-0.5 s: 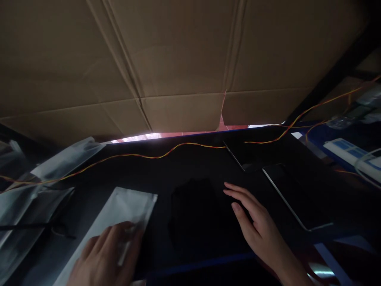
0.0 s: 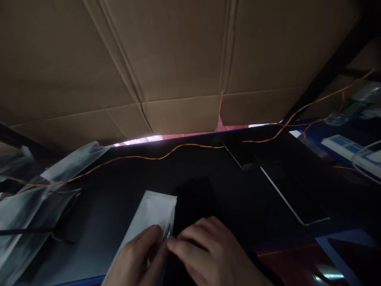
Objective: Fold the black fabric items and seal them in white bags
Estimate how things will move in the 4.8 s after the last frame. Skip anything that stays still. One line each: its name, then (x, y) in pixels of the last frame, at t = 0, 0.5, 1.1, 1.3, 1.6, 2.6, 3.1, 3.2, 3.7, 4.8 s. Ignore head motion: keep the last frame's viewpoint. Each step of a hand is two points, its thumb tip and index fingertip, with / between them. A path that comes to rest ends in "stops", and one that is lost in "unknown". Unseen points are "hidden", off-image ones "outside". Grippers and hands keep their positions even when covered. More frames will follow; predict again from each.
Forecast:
black fabric item: (195, 205) (195, 205) (207, 238) (207, 227) (194, 227) (194, 218) (191, 220) (191, 218) (185, 227) hidden
frosted white zip bag: (146, 238) (156, 251) (145, 241) (153, 242) (149, 244) (152, 245) (156, 246) (158, 245) (159, 245) (158, 249)
left hand: (169, 239)/(157, 262) (148, 238)/(150, 241) (161, 218)/(162, 224) (170, 215)/(169, 231) (173, 216)/(175, 230) (178, 225)/(184, 226) (173, 247)/(177, 209) (171, 248)/(176, 211) (176, 275)/(177, 211) outside/(191, 213)
right hand: (189, 247)/(172, 243) (187, 250)/(177, 247) (219, 260)/(206, 234) (215, 247)/(203, 220) (180, 270)/(173, 257) (170, 271)/(167, 256) (164, 282)/(160, 247) (170, 285)/(165, 249) outside/(171, 278) unknown

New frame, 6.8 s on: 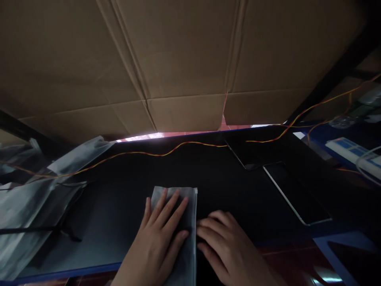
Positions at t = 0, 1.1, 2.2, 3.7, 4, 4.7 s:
black fabric item: (176, 237) (185, 238) (180, 242) hidden (90, 213) (90, 213)
frosted white zip bag: (171, 240) (181, 238) (178, 242) hidden (87, 215) (87, 215)
left hand: (180, 229)/(189, 201) (195, 219)/(195, 190) (182, 187)/(183, 195) unknown
right hand: (202, 244)/(194, 246) (195, 185)/(194, 194) (190, 202)/(194, 214) (214, 215)/(218, 229) (224, 210)/(218, 211) (213, 211)/(212, 186)

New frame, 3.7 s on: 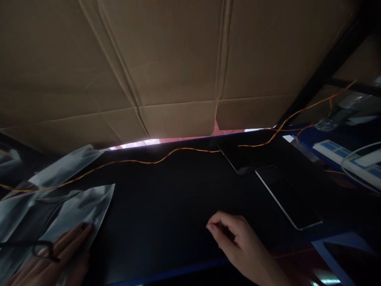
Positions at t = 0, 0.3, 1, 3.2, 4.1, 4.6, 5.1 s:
black fabric item: hidden (73, 230) (73, 230) (168, 234) (168, 231) (166, 251) (174, 247)
frosted white zip bag: hidden (70, 232) (70, 232) (165, 235) (165, 234) (161, 255) (169, 251)
right hand: (206, 224)/(211, 240) (216, 218)/(211, 220) (207, 220)/(205, 193) (209, 217)/(207, 195) (182, 273)/(177, 284) (202, 222)/(192, 223) (203, 229)/(198, 221)

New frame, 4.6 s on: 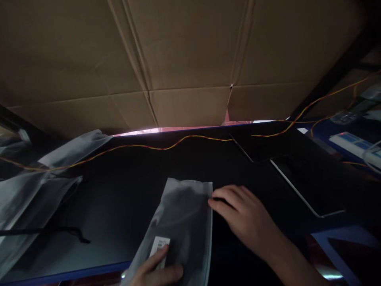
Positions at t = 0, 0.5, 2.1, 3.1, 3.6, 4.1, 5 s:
black fabric item: (182, 232) (188, 229) (204, 209) (219, 216) (215, 217) (215, 221) (205, 215)
frosted white zip bag: (179, 234) (186, 231) (91, 209) stops
right hand: (220, 205)/(208, 206) (221, 212)/(216, 204) (200, 220)/(190, 207) (266, 211)/(266, 208) (248, 220)/(236, 215) (255, 205)/(246, 202) (203, 189)/(197, 168)

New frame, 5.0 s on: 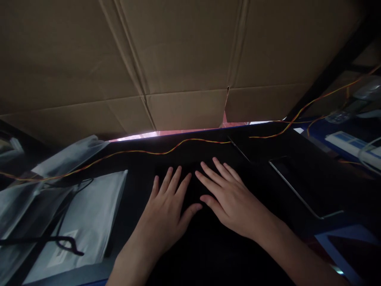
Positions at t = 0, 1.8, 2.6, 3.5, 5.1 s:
black fabric item: (205, 222) (217, 221) (216, 209) (203, 208) (194, 210)
right hand: (202, 195)/(196, 173) (268, 204)/(257, 197) (265, 192)/(271, 190) (229, 220)/(215, 205) (216, 199)/(210, 189)

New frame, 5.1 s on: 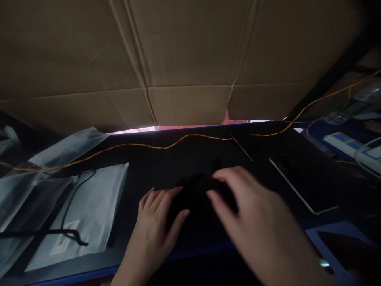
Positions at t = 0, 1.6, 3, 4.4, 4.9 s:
black fabric item: (198, 203) (202, 202) (196, 212) (187, 220) (177, 225)
frosted white zip bag: (89, 213) (119, 214) hidden (161, 227) (166, 229)
left hand: (181, 208)/(182, 192) (132, 229)/(134, 206) unknown
right hand: (221, 191)/(215, 182) (205, 222)/(194, 203) (192, 238)/(177, 213) (178, 252)/(174, 240) (165, 249)/(151, 226)

